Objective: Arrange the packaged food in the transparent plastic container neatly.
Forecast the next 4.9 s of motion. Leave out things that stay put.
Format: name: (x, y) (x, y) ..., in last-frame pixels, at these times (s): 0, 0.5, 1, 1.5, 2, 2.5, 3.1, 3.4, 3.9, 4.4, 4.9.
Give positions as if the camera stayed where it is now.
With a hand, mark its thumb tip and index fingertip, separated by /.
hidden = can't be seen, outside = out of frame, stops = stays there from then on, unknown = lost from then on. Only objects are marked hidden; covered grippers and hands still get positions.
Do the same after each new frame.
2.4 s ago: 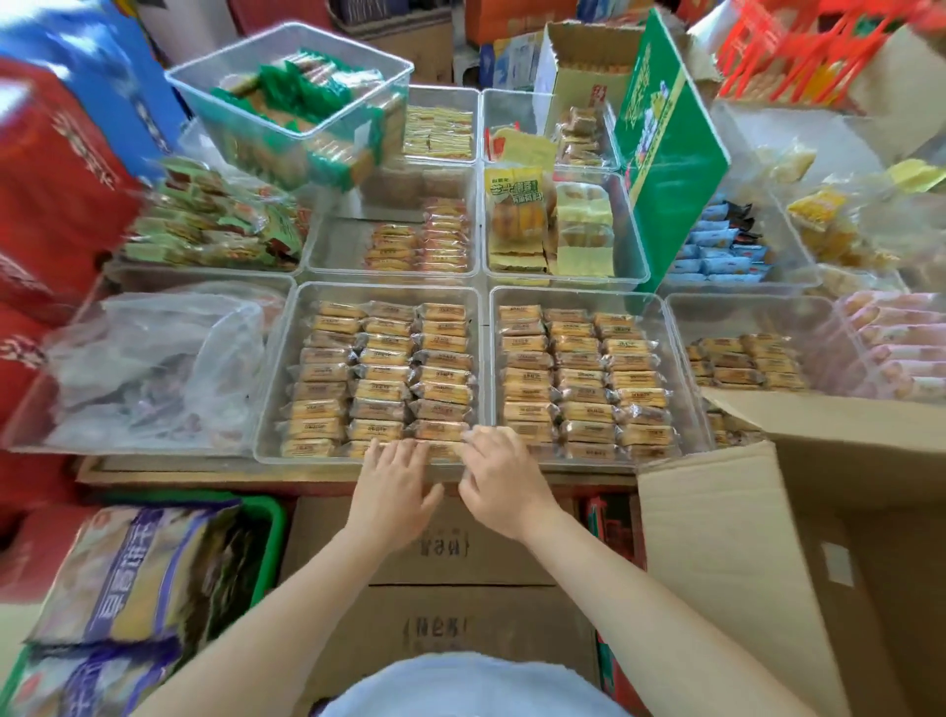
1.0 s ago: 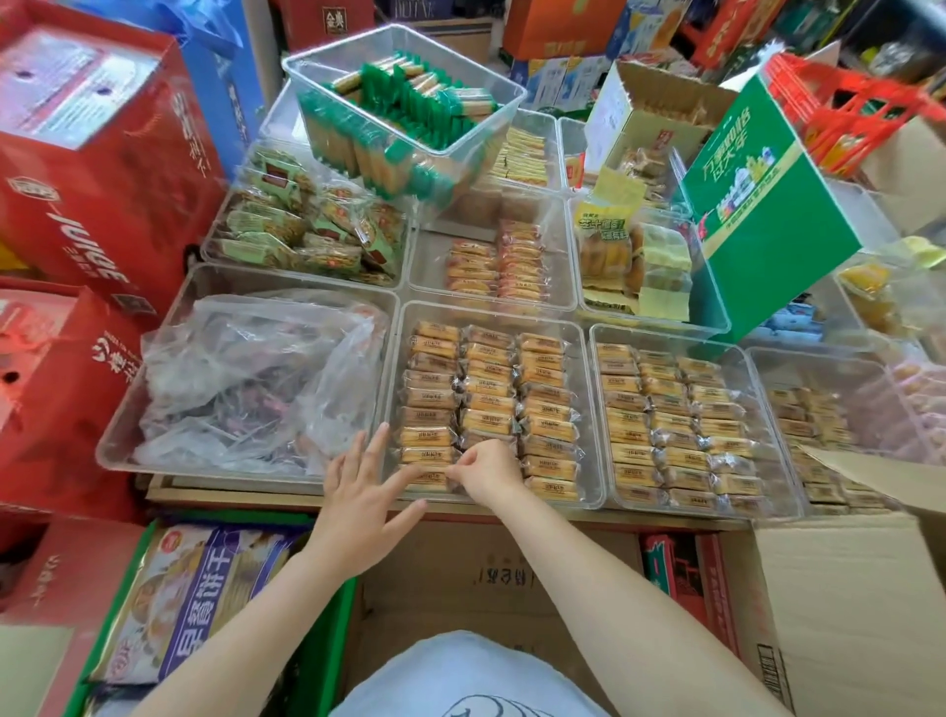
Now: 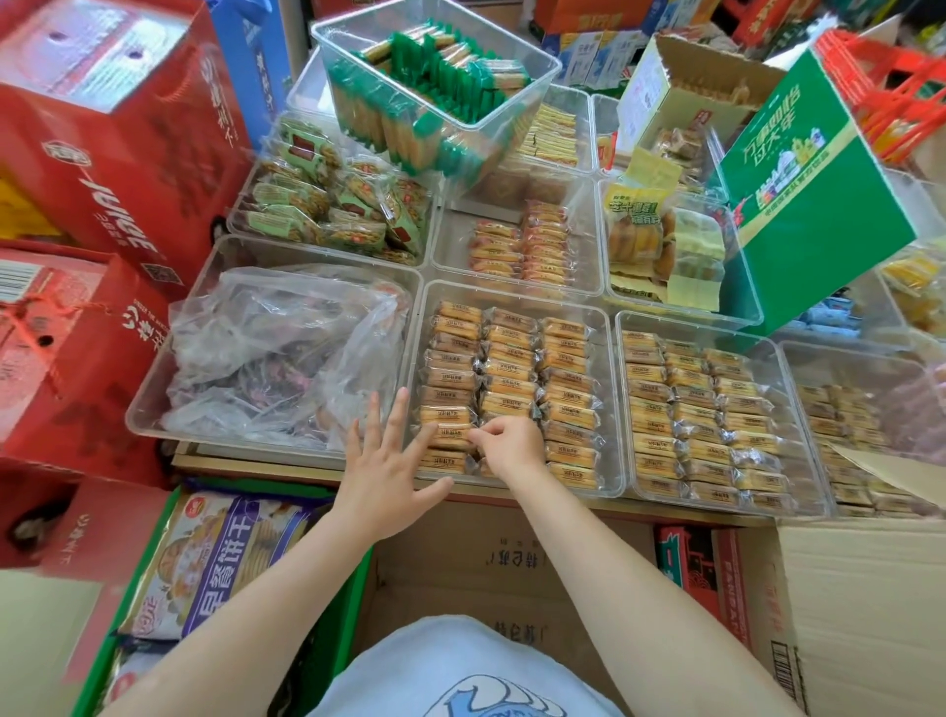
left hand: (451, 471)/(434, 415) (452, 471)/(434, 424) (456, 481)/(453, 441) (460, 489)/(463, 445) (462, 480)/(460, 449) (462, 460)/(450, 422) (461, 432)/(450, 397) (463, 435)/(451, 400) (459, 413)/(455, 376) (458, 412)/(456, 376) (462, 390)/(458, 353)
right hand: (472, 426)/(472, 441) (455, 435)/(466, 449) (449, 450)/(475, 452) (460, 436)/(485, 436) (457, 413)/(475, 416) (466, 416)/(481, 424) (463, 394)/(477, 402) (468, 395)/(479, 402) (461, 370)/(471, 372) (462, 377)/(471, 387) (474, 356)/(480, 361)

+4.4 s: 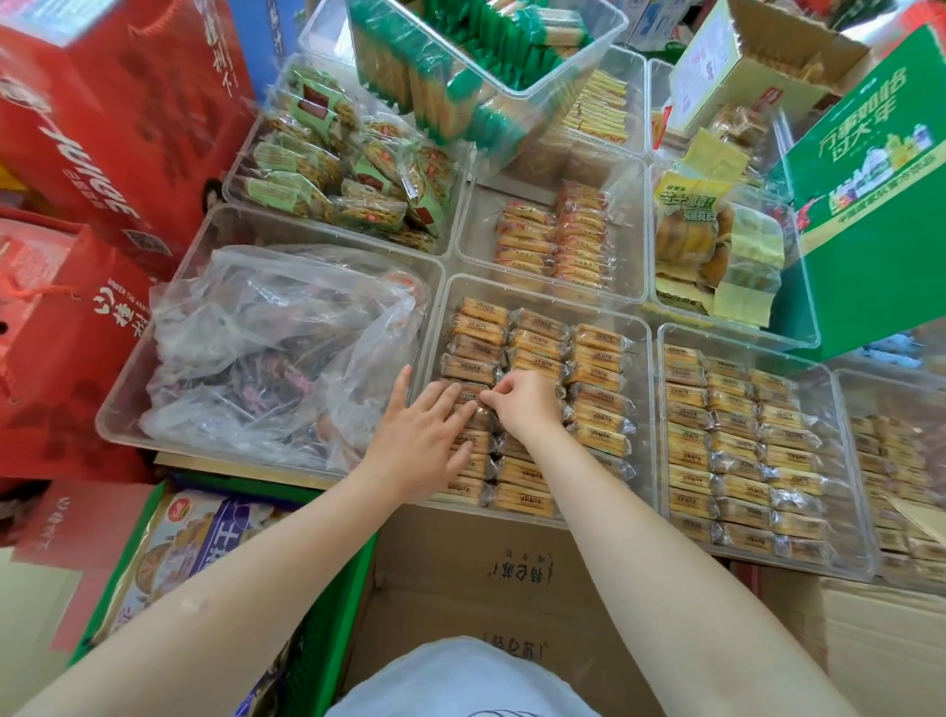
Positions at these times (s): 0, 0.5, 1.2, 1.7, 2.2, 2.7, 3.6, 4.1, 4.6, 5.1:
left hand: (477, 434)/(475, 388) (482, 407)/(479, 361) (485, 397)/(476, 343) (485, 395)/(474, 362) (493, 379)/(483, 324) (500, 357)/(491, 308) (497, 358)/(489, 307) (506, 354)/(492, 309) (532, 369)/(539, 323) (534, 367)/(532, 319)
right hand: (481, 388)/(491, 401) (497, 365)/(503, 369) (492, 345)/(502, 357) (492, 350)/(497, 362) (497, 324)/(505, 336) (510, 306)/(515, 305) (499, 307)/(497, 315) (562, 352)/(552, 322) (572, 338)/(570, 329) (559, 325)/(560, 335)

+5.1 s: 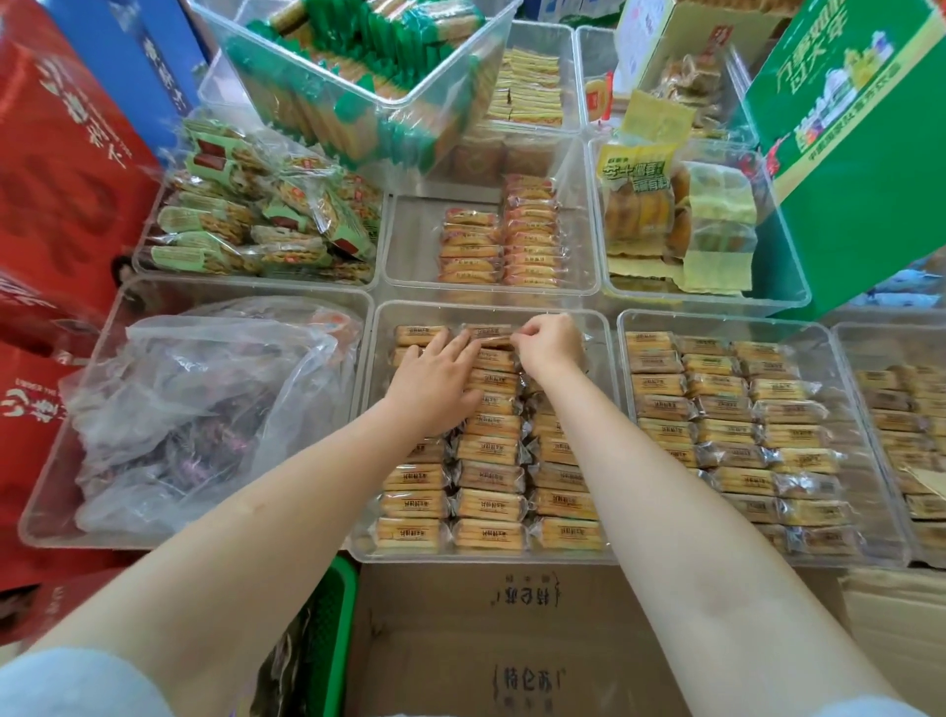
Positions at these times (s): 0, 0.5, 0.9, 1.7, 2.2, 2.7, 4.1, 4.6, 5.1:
left hand: (483, 385)/(476, 333) (489, 385)/(480, 335) (490, 387)/(480, 336) (492, 391)/(481, 341) (490, 427)/(479, 371) (492, 427)/(476, 374) (477, 454)/(465, 406) (491, 448)/(475, 394) (484, 450)/(468, 397)
right hand: (508, 333)/(510, 343) (514, 334)/(512, 342) (512, 359)/(522, 356) (506, 377)/(523, 372) (523, 366)/(518, 368) (513, 392)/(518, 397) (510, 405)/(516, 409) (513, 411)/(517, 421) (511, 410)/(512, 421)

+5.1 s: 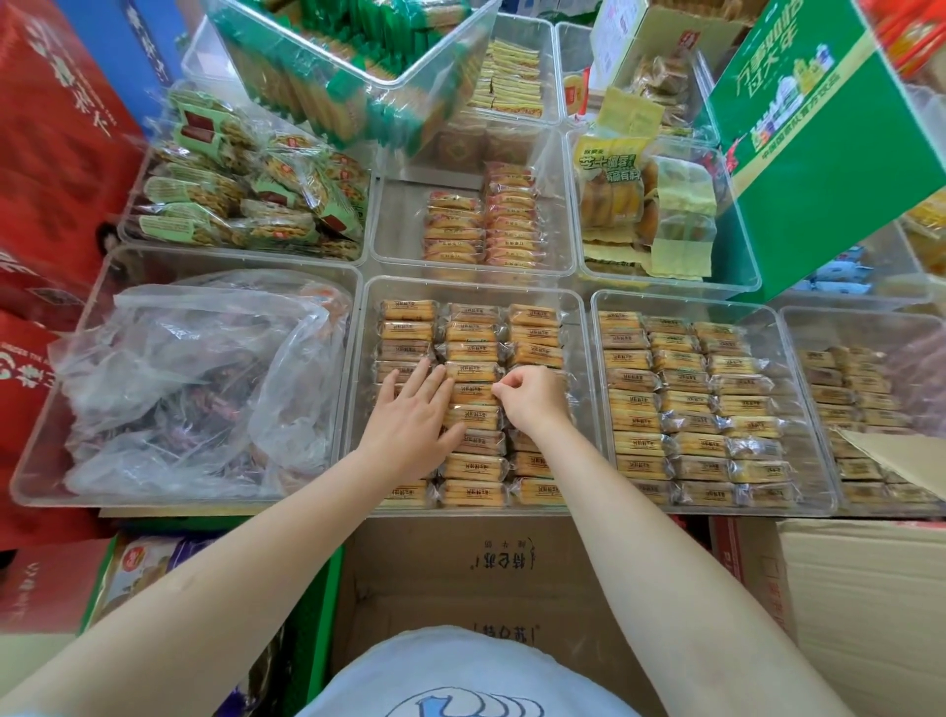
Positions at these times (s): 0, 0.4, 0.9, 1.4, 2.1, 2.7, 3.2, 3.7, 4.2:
left hand: (469, 416)/(453, 368) (462, 449)/(457, 398) (469, 454)/(461, 407) (463, 483)/(459, 434) (461, 480)/(453, 441) (464, 488)/(457, 451) (464, 511)/(465, 474) (462, 513)/(460, 476) (516, 507)/(504, 443)
right hand: (494, 381)/(494, 392) (491, 411)/(508, 412) (499, 401)/(501, 410) (502, 430)/(505, 437) (494, 453)/(510, 456) (507, 443)/(518, 448) (513, 471)/(511, 477) (506, 461)/(513, 472) (527, 456)/(514, 443)

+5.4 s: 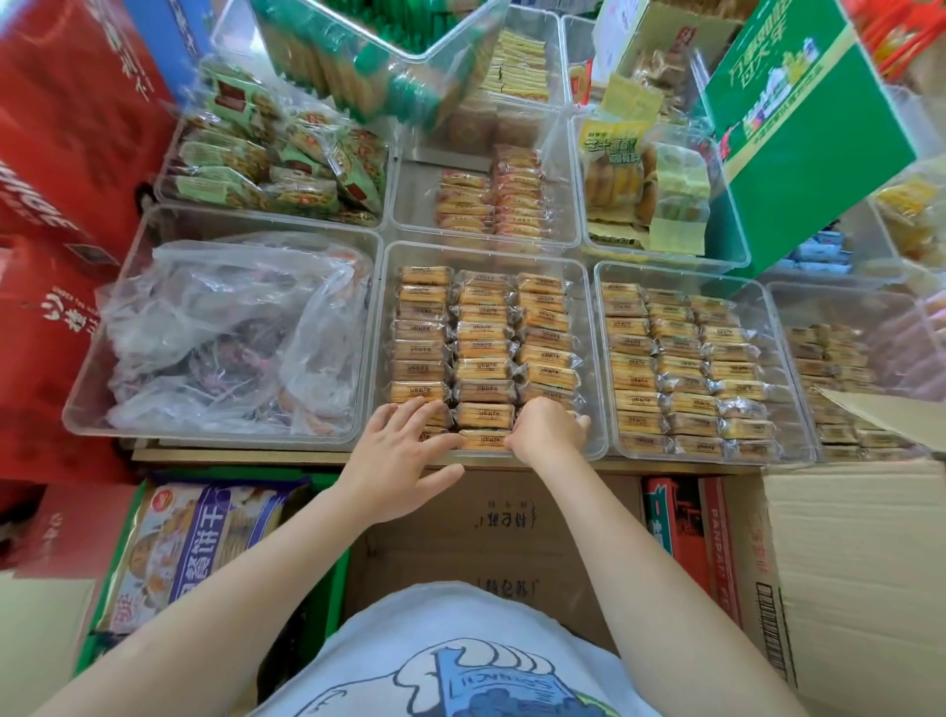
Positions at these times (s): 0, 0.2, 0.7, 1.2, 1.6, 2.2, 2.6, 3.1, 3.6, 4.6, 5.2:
left hand: (465, 459)/(466, 431) (472, 463)/(474, 425) (478, 449)/(475, 431) (511, 394)/(509, 352) (515, 400)/(510, 353) (534, 428)/(524, 428) (536, 418)/(516, 411) (538, 411)/(524, 413) (530, 415)/(519, 424) (534, 382)/(520, 387) (527, 385)/(515, 391)
right hand: (514, 431)/(521, 438) (509, 434)/(510, 440) (508, 427)/(509, 438) (567, 404)/(584, 401) (580, 411)/(588, 408) (596, 428)/(589, 423) (584, 410)/(591, 403) (585, 406)/(586, 405) (580, 406)/(588, 408) (596, 387)/(589, 391) (593, 386)/(591, 388)

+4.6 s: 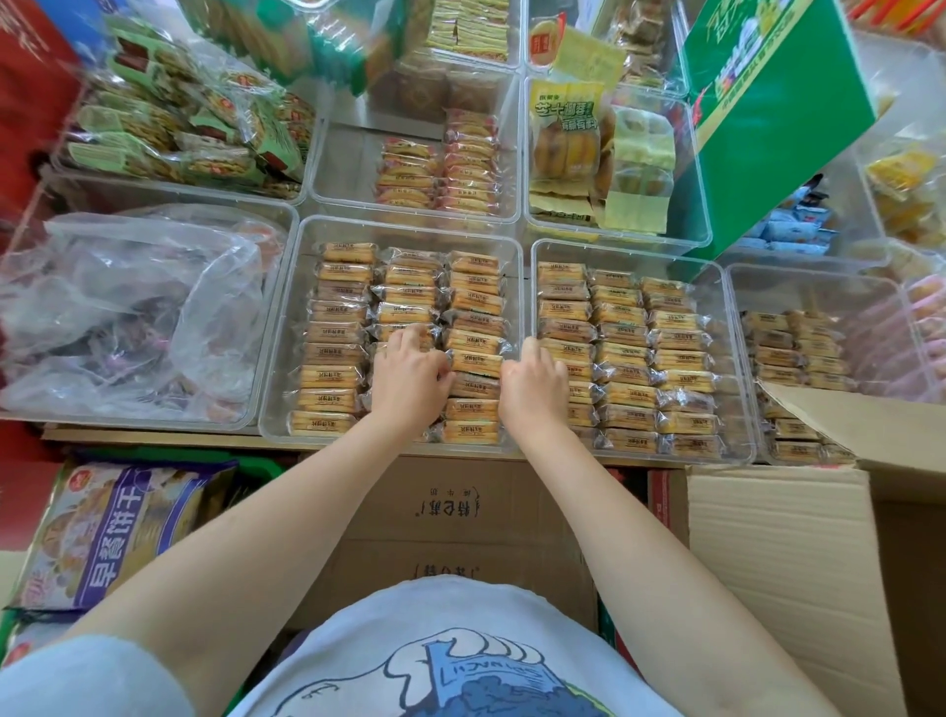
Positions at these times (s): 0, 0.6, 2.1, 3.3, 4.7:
left hand: (454, 370)/(443, 374) (444, 372)/(435, 379) (464, 377)/(439, 361) (452, 357)/(449, 360) (468, 324)/(459, 279)
right hand: (518, 376)/(512, 381) (516, 375)/(514, 377) (485, 372)/(512, 345) (506, 336)/(504, 341) (506, 301)/(509, 297)

